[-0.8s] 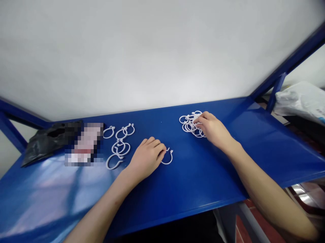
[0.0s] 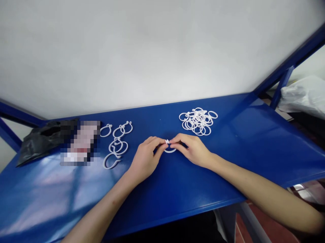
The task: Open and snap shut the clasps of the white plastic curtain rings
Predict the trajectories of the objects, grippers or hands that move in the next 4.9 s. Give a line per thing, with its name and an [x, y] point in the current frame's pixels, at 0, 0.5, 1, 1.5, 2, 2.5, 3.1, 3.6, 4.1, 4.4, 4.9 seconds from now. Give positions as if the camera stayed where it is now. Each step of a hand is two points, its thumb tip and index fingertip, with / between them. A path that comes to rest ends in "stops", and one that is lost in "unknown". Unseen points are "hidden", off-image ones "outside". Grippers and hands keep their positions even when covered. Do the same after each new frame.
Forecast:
white plastic curtain ring: [170, 146] [171, 150] [169, 151] [206, 114] [215, 112] [215, 114] hidden hidden hidden hidden hidden
white plastic curtain ring: [127, 128] [127, 128] [127, 128] [127, 128] [132, 126] [139, 129] [145, 131] [153, 135] [156, 137] [158, 140] [157, 141]
white plastic curtain ring: [118, 132] [118, 132] [118, 132] [127, 134] [136, 135] [144, 137] [146, 140] [157, 147] [167, 139] [167, 142] [171, 146]
left hand: [165, 144]/[167, 145] [165, 147]/[164, 155] [165, 147]/[166, 153] [135, 128]/[131, 125] [136, 127]/[135, 130] [135, 121]/[137, 125] [145, 126]/[145, 127] [154, 129]/[156, 134] [158, 133]/[159, 132] [159, 135]/[161, 131] [157, 138]/[159, 135]
right hand: [172, 145]/[170, 145] [172, 148]/[171, 152] [172, 151]/[170, 153] [201, 112]/[198, 112] [215, 110]/[214, 109] [217, 110]/[215, 111] [211, 114]/[208, 113] [169, 151]/[168, 141] [170, 145]/[171, 145] [170, 146]/[172, 145] [171, 144]/[174, 142]

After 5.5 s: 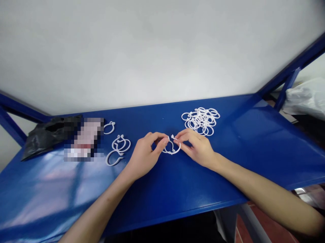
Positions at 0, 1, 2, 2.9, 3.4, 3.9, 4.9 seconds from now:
white plastic curtain ring: [168, 147] [168, 147] [168, 148] [167, 144] [167, 142] [169, 144] [172, 141]
white plastic curtain ring: [173, 145] [170, 146] [201, 111] hidden hidden hidden hidden
left hand: [166, 138]/[168, 140] [168, 143]/[169, 142] [167, 145]/[171, 141] [161, 139]/[161, 142] [159, 138]/[157, 142] [161, 141]/[159, 144] [168, 138]/[169, 136]
right hand: [177, 142]/[177, 143] [175, 148]/[172, 149] [200, 109]/[196, 111] [180, 145]/[169, 139] [176, 145]/[173, 134] [177, 140]/[175, 141] [177, 139]/[175, 137]

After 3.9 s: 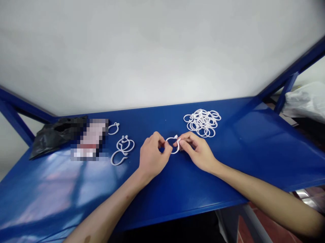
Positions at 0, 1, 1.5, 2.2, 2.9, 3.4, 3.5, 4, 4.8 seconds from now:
white plastic curtain ring: [173, 144] [175, 142] [176, 148] [220, 125] hidden hidden hidden hidden hidden
white plastic curtain ring: [127, 145] [127, 145] [127, 145] [127, 145] [142, 137] [165, 156] [165, 155] [175, 141] [175, 146]
white plastic curtain ring: [122, 144] [122, 144] [122, 144] [129, 140] [137, 136] [161, 154] [163, 153] [151, 138] [149, 139]
left hand: [165, 142]/[163, 145] [172, 139]/[172, 137] [171, 145]/[176, 147] [126, 137]/[133, 129] [138, 129]/[141, 126] [165, 145]/[165, 141] [165, 145]/[165, 140] [158, 135]/[159, 133] [172, 145]/[172, 143]
right hand: [180, 141]/[178, 142] [180, 140]/[178, 138] [181, 148]/[178, 149] [222, 122]/[220, 122] [214, 116]/[213, 107] [171, 161]/[167, 155] [171, 160]/[170, 157] [179, 144]/[180, 144] [180, 147]/[173, 145]

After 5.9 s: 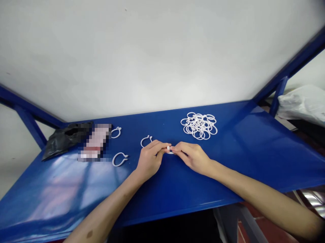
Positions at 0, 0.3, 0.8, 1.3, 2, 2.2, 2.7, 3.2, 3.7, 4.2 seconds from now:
white plastic curtain ring: [170, 150] [178, 142] [217, 116] [214, 120] hidden hidden hidden hidden hidden hidden
white plastic curtain ring: [146, 142] [146, 142] [146, 142] [149, 142] [166, 146] [171, 147] [171, 152] [186, 133] [220, 118] [219, 124]
left hand: [165, 146]/[171, 147] [167, 144]/[168, 142] [150, 138]/[151, 133] [149, 138]/[151, 134] [161, 140]/[160, 141] [167, 144]/[165, 144] [168, 150]/[169, 153] [161, 143]/[163, 136] [130, 150]/[132, 134] [121, 155]/[129, 145]
right hand: [174, 152]/[170, 152] [181, 139]/[175, 139] [217, 115]/[215, 113] [212, 116]/[211, 116] [176, 143]/[174, 136] [174, 145]/[172, 140] [175, 150]/[174, 153] [188, 128]/[185, 128] [222, 115]/[219, 114] [222, 118]/[218, 122]

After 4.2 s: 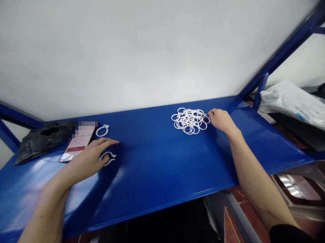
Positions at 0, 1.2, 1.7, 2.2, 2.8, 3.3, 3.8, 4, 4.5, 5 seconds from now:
white plastic curtain ring: [107, 159] [160, 152] [160, 155] [181, 112] [174, 117] hidden hidden hidden hidden hidden
white plastic curtain ring: [102, 131] [102, 131] [102, 131] [102, 131] [115, 136] [154, 148] [156, 153] [156, 147] [183, 120] hidden
left hand: [109, 154]/[117, 143] [155, 149]/[156, 155] [158, 153]/[157, 159] [114, 132]/[109, 127] [120, 135]/[119, 135] [152, 147]/[154, 147] [154, 151]/[160, 150] [152, 147]/[156, 138] [151, 147]/[154, 142] [151, 147]/[153, 142]
right hand: [211, 114]/[207, 117] [162, 150]/[161, 152] [163, 153]/[160, 158] [181, 114]/[180, 115] [174, 121]/[172, 122] [158, 148]/[155, 143] [158, 153]/[154, 154] [161, 143]/[158, 143] [180, 116]/[177, 116] [169, 131]/[166, 128]

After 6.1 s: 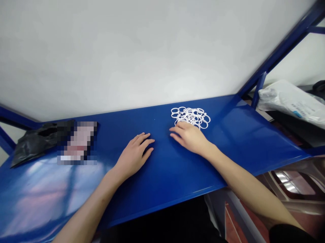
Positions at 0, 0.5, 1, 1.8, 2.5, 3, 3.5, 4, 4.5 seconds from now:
white plastic curtain ring: hidden [184, 131] [181, 130] [170, 132] [158, 145] [158, 144] [159, 143] [159, 142] [157, 144]
white plastic curtain ring: hidden hidden hidden hidden hidden hidden [185, 123] [163, 140] [159, 143]
left hand: [152, 148]/[154, 141] [152, 149]/[154, 141] [152, 149]/[154, 140] [153, 148]/[155, 140] [159, 153]/[156, 158] [154, 148]/[158, 141] [156, 150]/[159, 145] [161, 155]/[162, 153] [157, 153]/[157, 156]
right hand: [172, 135]/[170, 132] [185, 122]/[184, 124] [183, 136]/[182, 136] [173, 137]/[173, 138] [163, 151]/[164, 155] [185, 122]/[186, 123] [185, 125]/[184, 126] [165, 150]/[164, 150] [162, 150]/[162, 151]

